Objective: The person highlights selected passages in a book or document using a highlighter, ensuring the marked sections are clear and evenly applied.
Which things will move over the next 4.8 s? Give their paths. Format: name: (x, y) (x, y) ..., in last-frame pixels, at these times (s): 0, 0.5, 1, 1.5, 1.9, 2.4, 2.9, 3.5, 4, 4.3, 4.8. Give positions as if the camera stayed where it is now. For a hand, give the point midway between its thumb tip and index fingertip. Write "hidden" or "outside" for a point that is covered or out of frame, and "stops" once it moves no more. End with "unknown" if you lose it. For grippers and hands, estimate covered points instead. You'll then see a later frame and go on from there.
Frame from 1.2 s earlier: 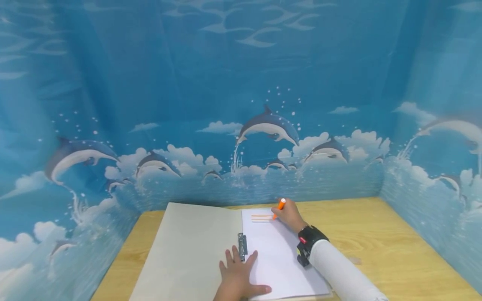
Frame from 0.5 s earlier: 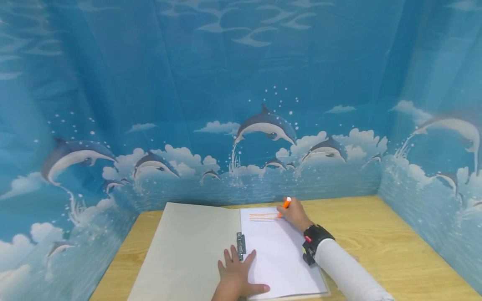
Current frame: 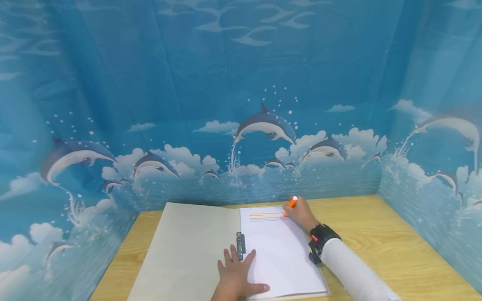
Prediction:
orange highlighter: (291, 206) (292, 206) (292, 202) (272, 203) (258, 207) (257, 208) (257, 209) (257, 209) (259, 210) stops
right hand: (288, 208) (289, 208) (288, 206) (269, 205) (256, 210) (255, 211) (254, 211) (254, 212) (255, 213) stops

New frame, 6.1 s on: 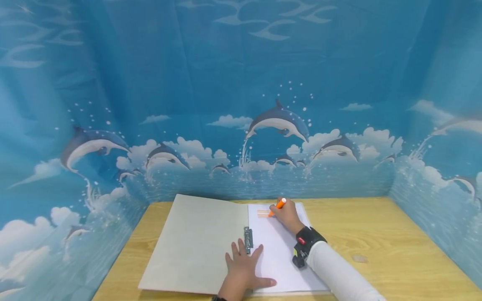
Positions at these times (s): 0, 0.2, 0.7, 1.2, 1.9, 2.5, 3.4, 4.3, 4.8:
orange highlighter: (278, 207) (280, 207) (283, 206) (285, 207) (290, 206) (293, 206) (297, 206) (301, 206) (303, 206)
right hand: (275, 208) (276, 208) (279, 209) (281, 209) (286, 208) (289, 208) (294, 208) (298, 208) (299, 208)

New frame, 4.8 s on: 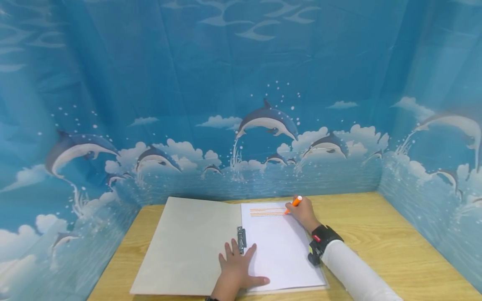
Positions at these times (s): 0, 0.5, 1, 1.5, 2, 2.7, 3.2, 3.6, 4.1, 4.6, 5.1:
orange highlighter: (294, 204) (296, 203) (295, 202) (273, 203) (260, 205) (259, 205) (259, 206) (259, 207) (263, 207) (267, 207) (271, 206)
right hand: (291, 206) (292, 206) (290, 205) (269, 205) (256, 207) (254, 208) (254, 209) (255, 210) (260, 209) (263, 209) (267, 209)

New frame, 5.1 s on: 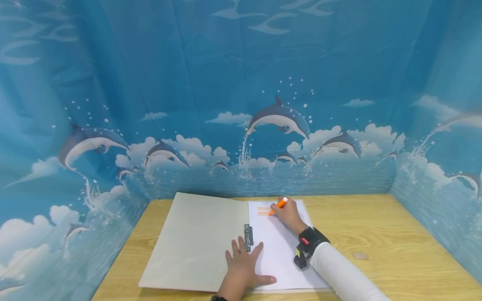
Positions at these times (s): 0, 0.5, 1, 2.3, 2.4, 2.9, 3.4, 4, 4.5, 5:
orange highlighter: (279, 206) (282, 206) (286, 206) (292, 206) (293, 206) (297, 206) (299, 206) (303, 205) (305, 205) (307, 205)
right hand: (275, 208) (278, 208) (282, 208) (289, 208) (290, 208) (293, 208) (296, 208) (299, 208) (302, 207) (303, 207)

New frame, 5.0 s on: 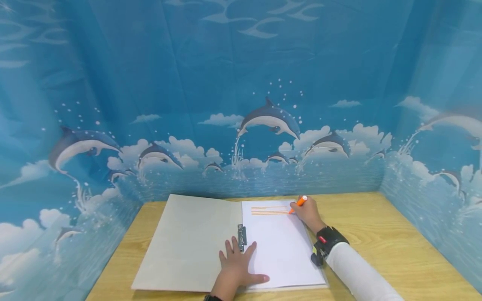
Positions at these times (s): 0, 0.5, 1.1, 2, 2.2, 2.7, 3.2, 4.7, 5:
orange highlighter: (299, 204) (299, 204) (305, 199) (322, 210) (322, 211) (326, 214) (346, 219) (352, 226) (352, 227)
right hand: (295, 206) (296, 206) (300, 202) (315, 211) (315, 212) (319, 215) (337, 219) (344, 227) (345, 229)

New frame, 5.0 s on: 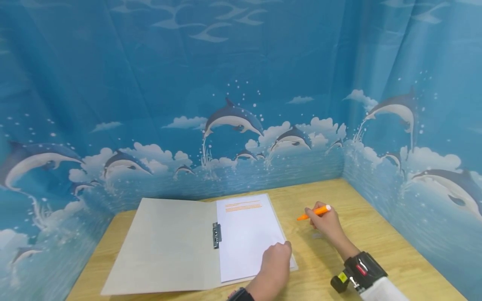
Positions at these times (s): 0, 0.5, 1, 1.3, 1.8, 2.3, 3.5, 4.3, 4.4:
orange highlighter: (315, 212) (314, 214) (314, 214) (314, 215) (313, 216) (310, 215) (285, 215) stops
white page with highlighted text: (251, 234) (251, 235) (250, 234) (250, 234) (249, 234) (239, 225) (197, 233) (197, 239) (197, 239)
left hand: (282, 257) (286, 255) (287, 254) (284, 250) (283, 249) (247, 237) (158, 262) (161, 277) (162, 277)
right hand: (309, 215) (308, 216) (308, 217) (308, 217) (307, 218) (304, 216) (279, 217) stops

